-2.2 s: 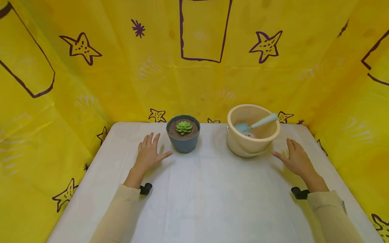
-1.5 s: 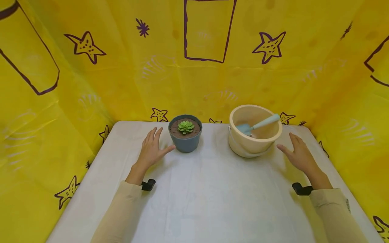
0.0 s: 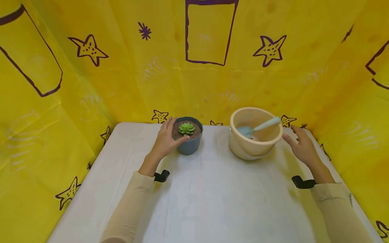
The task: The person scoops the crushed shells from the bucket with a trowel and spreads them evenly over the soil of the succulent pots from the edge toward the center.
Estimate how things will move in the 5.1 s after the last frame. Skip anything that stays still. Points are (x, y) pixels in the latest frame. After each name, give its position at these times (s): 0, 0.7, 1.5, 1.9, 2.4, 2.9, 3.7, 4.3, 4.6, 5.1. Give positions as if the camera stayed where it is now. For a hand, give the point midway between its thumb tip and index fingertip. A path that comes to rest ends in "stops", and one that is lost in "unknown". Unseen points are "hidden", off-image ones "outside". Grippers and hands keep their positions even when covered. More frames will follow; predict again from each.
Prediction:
light blue trowel: (255, 129) (255, 129) (255, 129) (255, 129) (255, 129) (255, 129) (251, 124) (256, 119) (260, 122) (257, 127)
left hand: (180, 126) (200, 124) (218, 127) (226, 129) (231, 127) (235, 124) (235, 124) (236, 124) (236, 125) (238, 127)
right hand: (289, 129) (286, 122) (280, 120) (280, 119) (278, 118) (278, 118) (263, 110) (261, 107) (258, 114) (255, 122)

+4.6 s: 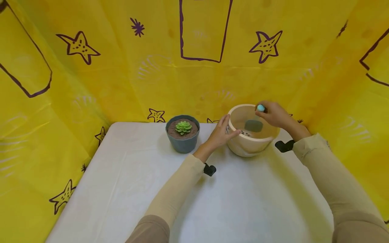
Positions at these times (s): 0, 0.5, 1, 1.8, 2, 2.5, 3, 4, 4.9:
light blue trowel: (257, 119) (254, 124) (255, 126) (258, 127) (258, 128) (256, 127) (253, 125) stops
right hand: (255, 111) (252, 119) (250, 117) (257, 115) (258, 115) (257, 114) (253, 113) (254, 112) (261, 108)

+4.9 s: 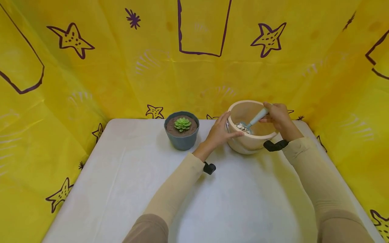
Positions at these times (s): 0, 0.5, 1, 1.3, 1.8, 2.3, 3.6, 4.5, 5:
light blue trowel: (253, 122) (253, 120) (253, 119) (253, 119) (254, 119) (255, 117) (267, 116) (270, 114) (270, 113)
right hand: (262, 104) (266, 102) (269, 100) (268, 101) (271, 101) (273, 101) (291, 101) (296, 100) (298, 98)

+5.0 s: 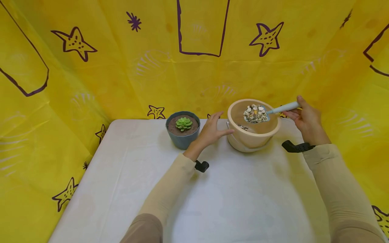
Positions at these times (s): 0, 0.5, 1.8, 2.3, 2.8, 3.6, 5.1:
light blue trowel: (270, 111) (272, 110) (258, 103) (246, 105) (237, 106) (221, 106) (198, 112)
left hand: (227, 121) (222, 121) (192, 116) (186, 117) (176, 120) (171, 124) (171, 125)
right hand: (297, 96) (299, 95) (284, 86) (272, 87) (262, 88) (242, 90) (214, 94)

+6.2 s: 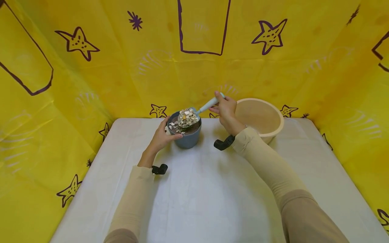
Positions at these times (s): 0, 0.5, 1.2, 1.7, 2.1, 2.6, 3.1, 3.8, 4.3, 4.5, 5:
right hand: (214, 92) (209, 94) (210, 95) (213, 92) (211, 93) (211, 93) (215, 94) (214, 93) (211, 94) (210, 95) (208, 97)

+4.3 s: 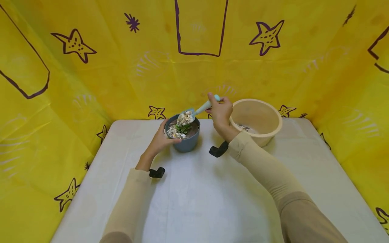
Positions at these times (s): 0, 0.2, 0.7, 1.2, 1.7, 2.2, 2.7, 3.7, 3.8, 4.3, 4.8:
light blue trowel: (196, 112) (195, 113) (193, 115) (192, 117) (190, 120) (195, 116) (195, 115) (199, 116) (200, 115) (202, 114) (203, 113)
right hand: (210, 95) (208, 96) (206, 99) (206, 101) (204, 104) (209, 101) (207, 99) (215, 100) (216, 100) (219, 99) (220, 97)

